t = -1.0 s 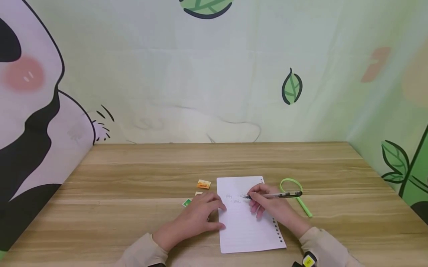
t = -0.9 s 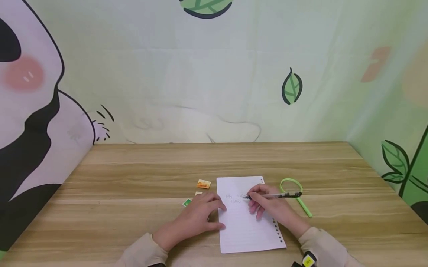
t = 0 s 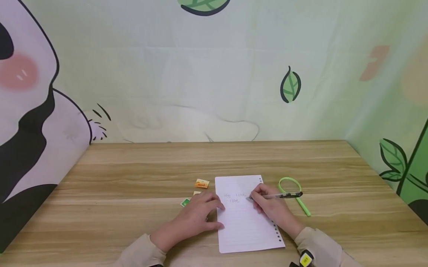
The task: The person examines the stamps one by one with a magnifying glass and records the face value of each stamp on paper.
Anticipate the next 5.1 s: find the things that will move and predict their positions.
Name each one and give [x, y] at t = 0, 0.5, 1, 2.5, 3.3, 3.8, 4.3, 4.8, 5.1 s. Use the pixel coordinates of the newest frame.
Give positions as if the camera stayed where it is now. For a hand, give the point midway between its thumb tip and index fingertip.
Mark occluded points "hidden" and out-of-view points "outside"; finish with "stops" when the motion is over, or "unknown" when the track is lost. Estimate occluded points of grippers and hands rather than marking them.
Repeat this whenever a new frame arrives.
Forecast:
right hand: [245, 191] [247, 192] [248, 191] [250, 192] [252, 191] stops

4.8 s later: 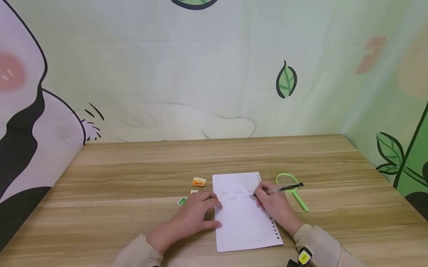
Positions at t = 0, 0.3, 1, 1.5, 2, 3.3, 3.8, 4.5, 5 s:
black and clear pen: [277, 191] [278, 189] [278, 189] [278, 189] [281, 188] [286, 181] [294, 184] [283, 190] [280, 194]
right hand: [251, 188] [252, 188] [252, 188] [253, 188] [254, 186] [258, 177] [263, 178] [270, 177] [274, 172]

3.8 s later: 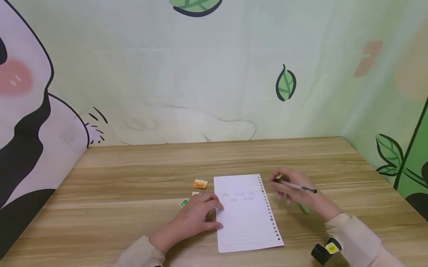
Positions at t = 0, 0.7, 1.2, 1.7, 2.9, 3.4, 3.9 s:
black and clear pen: [294, 185] [284, 191] [280, 195] [284, 193] [277, 206] [276, 210] hidden
right hand: [263, 180] [271, 179] [274, 174] [273, 173] [262, 181] [260, 186] unknown

